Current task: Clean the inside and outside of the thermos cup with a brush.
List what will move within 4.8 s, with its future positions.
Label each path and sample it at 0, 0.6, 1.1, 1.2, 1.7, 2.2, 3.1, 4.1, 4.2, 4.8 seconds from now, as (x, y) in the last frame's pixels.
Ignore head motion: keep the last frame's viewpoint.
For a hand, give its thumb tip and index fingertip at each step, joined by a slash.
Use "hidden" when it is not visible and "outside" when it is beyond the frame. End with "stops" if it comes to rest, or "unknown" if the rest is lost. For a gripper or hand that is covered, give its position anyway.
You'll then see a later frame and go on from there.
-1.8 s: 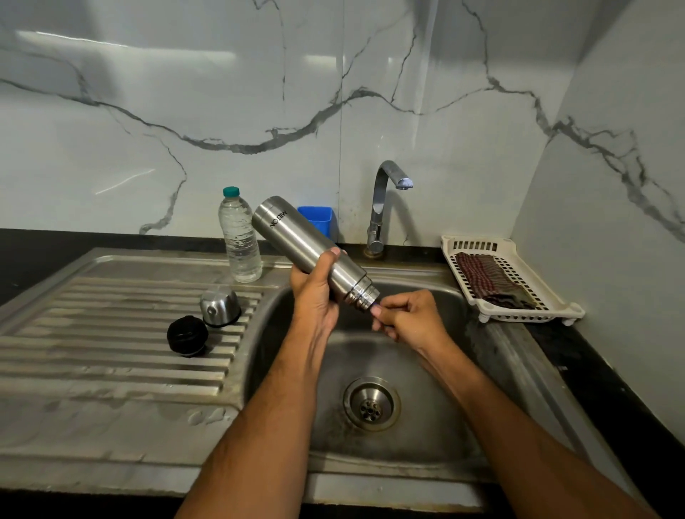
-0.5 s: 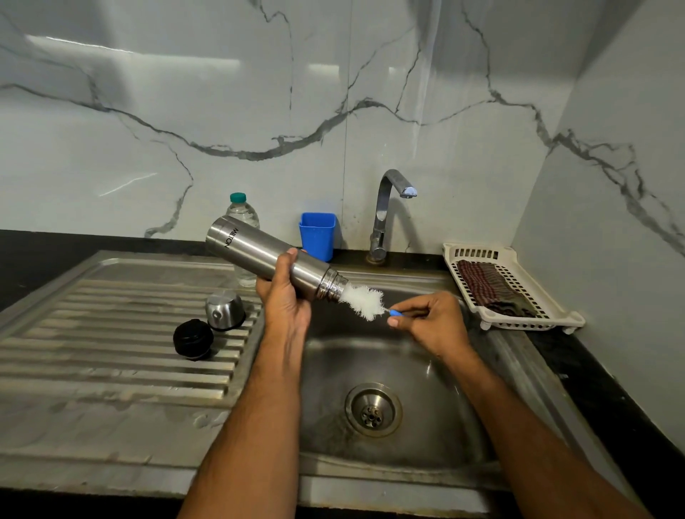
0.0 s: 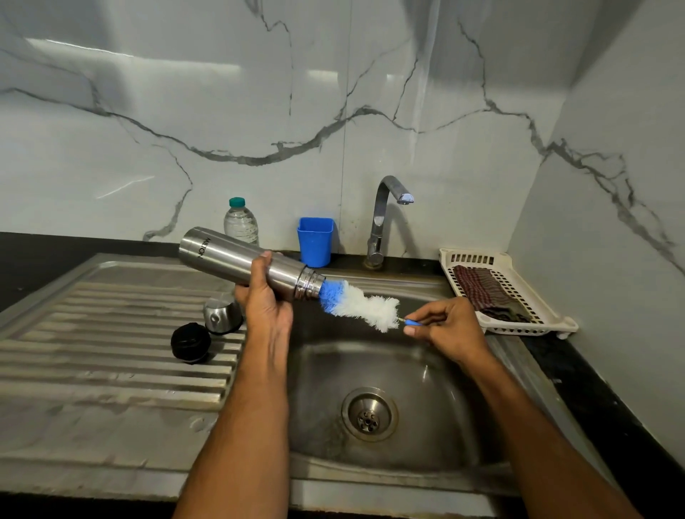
stainless steel thermos: (246, 263) (227, 264) (204, 267) (202, 267) (223, 265) (230, 263) (237, 259) (245, 268) (249, 267) (254, 263)
blue and white bottle brush: (369, 308) (363, 311) (382, 311) (386, 309) (370, 241) (339, 202) (337, 185) (362, 294) stops
left hand: (276, 257)/(255, 260) (260, 256)/(237, 259) (235, 255)/(215, 267) (235, 256)/(212, 266) (257, 251)/(231, 256) (258, 251)/(233, 257) (262, 249)/(236, 252) (275, 252)/(245, 258) (277, 254)/(247, 258) (285, 250)/(260, 255)
right hand: (403, 334)/(406, 320) (402, 337)/(403, 323) (425, 340)/(425, 326) (428, 338)/(427, 324) (400, 251)/(407, 252) (365, 183)/(363, 179) (365, 178)/(362, 172) (370, 315)/(372, 302) (365, 311)/(365, 289) (361, 297)/(368, 278)

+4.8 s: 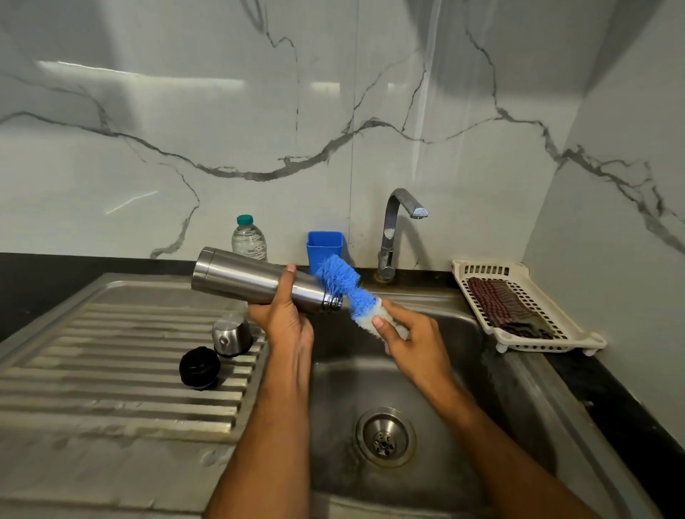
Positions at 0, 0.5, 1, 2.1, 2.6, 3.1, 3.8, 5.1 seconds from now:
stainless steel thermos: (263, 282) (261, 281) (280, 269) (284, 274) (282, 279) (269, 282) (271, 280) (276, 283)
blue and white bottle brush: (374, 316) (371, 330) (382, 316) (379, 308) (380, 305) (370, 317) stops
left hand: (296, 268)/(270, 273) (297, 267)/(267, 272) (301, 268)/(281, 270) (317, 271)/(288, 267) (330, 275)/(301, 271) (315, 273)/(286, 270) (300, 272)/(281, 276) (314, 273)/(293, 272)
right hand: (376, 317)/(382, 296) (375, 331)/(378, 306) (387, 319)/(394, 299) (384, 309)/(391, 293) (386, 308)/(390, 291) (377, 319)/(383, 300) stops

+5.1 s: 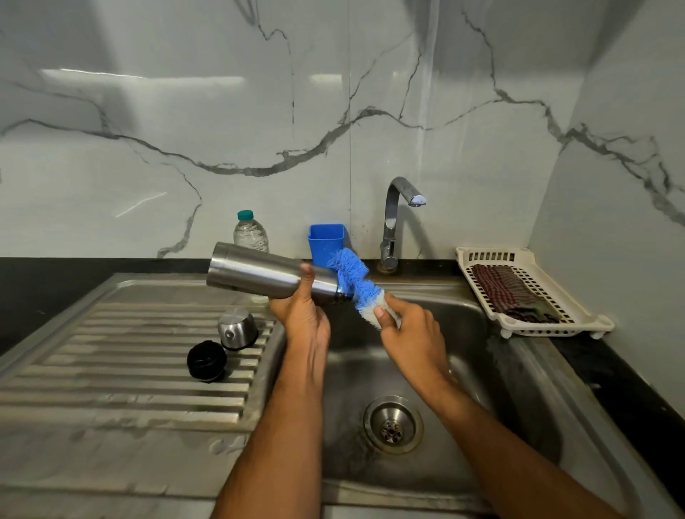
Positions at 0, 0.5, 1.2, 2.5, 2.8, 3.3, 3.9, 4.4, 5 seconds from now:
stainless steel thermos: (277, 276) (280, 272) (272, 269) (276, 266) (266, 263) (259, 264) (262, 263) (290, 265) (341, 290)
blue and white bottle brush: (374, 305) (374, 300) (365, 318) (382, 275) (350, 223) (336, 211) (338, 204) (370, 234) (405, 278)
left hand: (314, 265)/(294, 265) (323, 265)/(301, 260) (301, 258)/(269, 264) (299, 260)/(282, 257) (292, 257)/(265, 257) (281, 256)/(255, 259) (282, 255)/(260, 258) (311, 256)/(297, 259) (328, 260)/(355, 279)
right hand: (380, 309)/(386, 290) (381, 305)/(387, 290) (369, 323)/(377, 302) (378, 277)/(386, 271) (354, 221)/(366, 217) (341, 196)/(342, 192) (338, 179)/(338, 175) (375, 233)/(381, 227) (398, 279)/(412, 248)

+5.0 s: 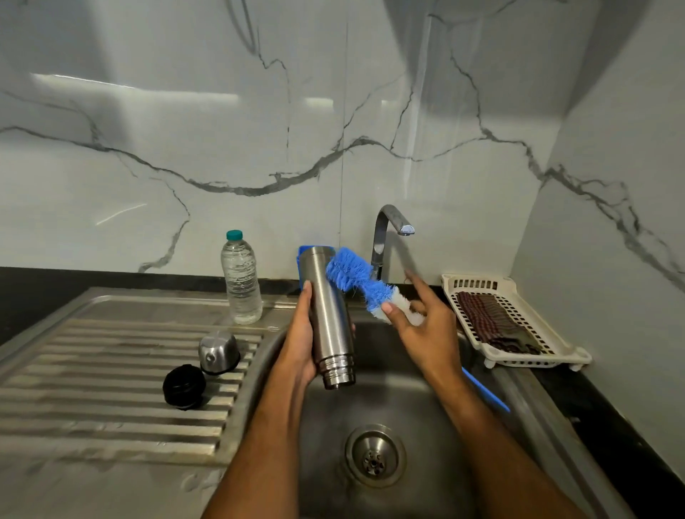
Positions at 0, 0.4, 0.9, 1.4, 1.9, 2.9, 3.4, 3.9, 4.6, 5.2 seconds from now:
stainless steel thermos: (327, 315) (338, 319) (343, 324) (327, 307) (332, 324) (312, 319) (321, 322) (336, 333) (337, 334) (348, 334)
blue and white bottle brush: (393, 305) (395, 314) (405, 308) (377, 340) (382, 328) (374, 340) (373, 343) (380, 314) (381, 314) (386, 314)
left hand: (316, 284)/(342, 303) (328, 288)/(351, 313) (334, 289)/(363, 323) (318, 286)/(337, 308) (320, 289)/(342, 317) (300, 286)/(329, 309) (311, 288)/(336, 308) (321, 290)/(351, 309) (332, 293)/(353, 317) (338, 296)/(350, 312)
right hand: (385, 306)/(400, 276) (397, 324)/(403, 298) (405, 315)/(414, 293) (378, 348)/(378, 324) (381, 331)/(386, 308) (373, 346)/(373, 323) (372, 350)/(373, 326) (379, 320)/(385, 296) stops

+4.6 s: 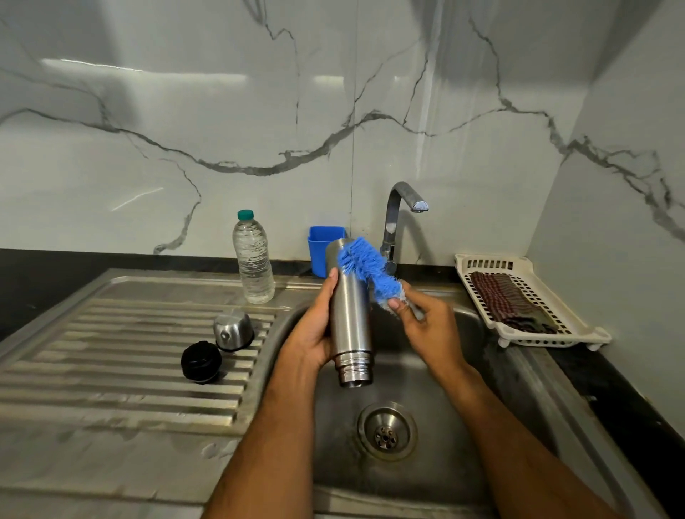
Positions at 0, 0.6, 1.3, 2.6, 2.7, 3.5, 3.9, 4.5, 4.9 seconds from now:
stainless steel thermos: (349, 312) (360, 313) (353, 315) (359, 319) (346, 320) (354, 329) (347, 322) (344, 312) (343, 311)
blue and white bottle brush: (394, 293) (398, 293) (397, 296) (400, 299) (394, 317) (393, 300) (402, 289) (409, 299) (409, 301)
left hand: (344, 272)/(365, 297) (350, 275)/(362, 292) (334, 277)/(362, 290) (339, 277)/(360, 289) (326, 278)/(348, 288) (375, 305)/(359, 290) (371, 308)/(347, 286) (368, 329)/(339, 286) (367, 329)/(335, 287)
right hand: (390, 301)/(395, 279) (395, 300)/(399, 278) (390, 304)/(393, 282) (393, 309)/(395, 284) (387, 330)/(384, 304) (391, 308)/(395, 280) (400, 293)/(410, 270) (407, 297)/(408, 279) (408, 300)/(406, 295)

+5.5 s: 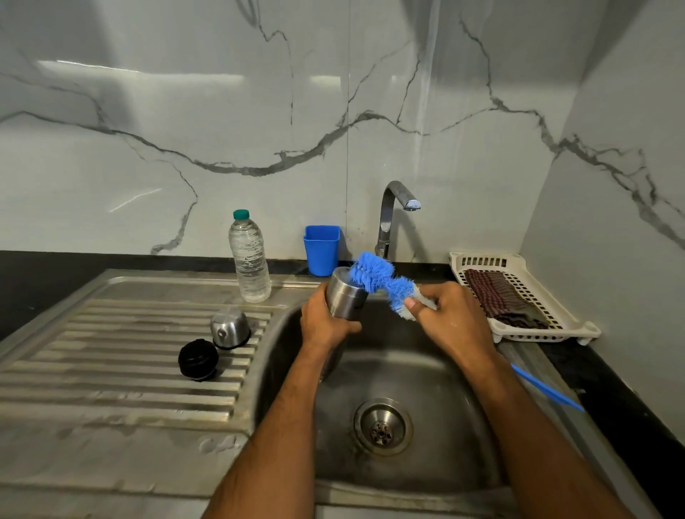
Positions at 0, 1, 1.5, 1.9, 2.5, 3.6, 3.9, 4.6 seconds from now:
stainless steel thermos: (341, 310) (346, 314) (349, 317) (343, 314) (327, 304) (322, 287) stops
blue and white bottle brush: (410, 299) (396, 298) (393, 294) (405, 295) (372, 223) (320, 198) (320, 195) (308, 190)
left hand: (362, 328)/(331, 287) (367, 330)/(339, 289) (370, 334)/(342, 292) (364, 330)/(333, 290) (351, 318)/(321, 287) (342, 301)/(313, 271) stops
right hand: (408, 296)/(407, 294) (394, 296)/(393, 290) (393, 292)/(393, 295) (402, 293)/(402, 290) (379, 228)/(385, 214) (318, 206)/(314, 206) (320, 214)/(318, 213) (317, 215)/(307, 213)

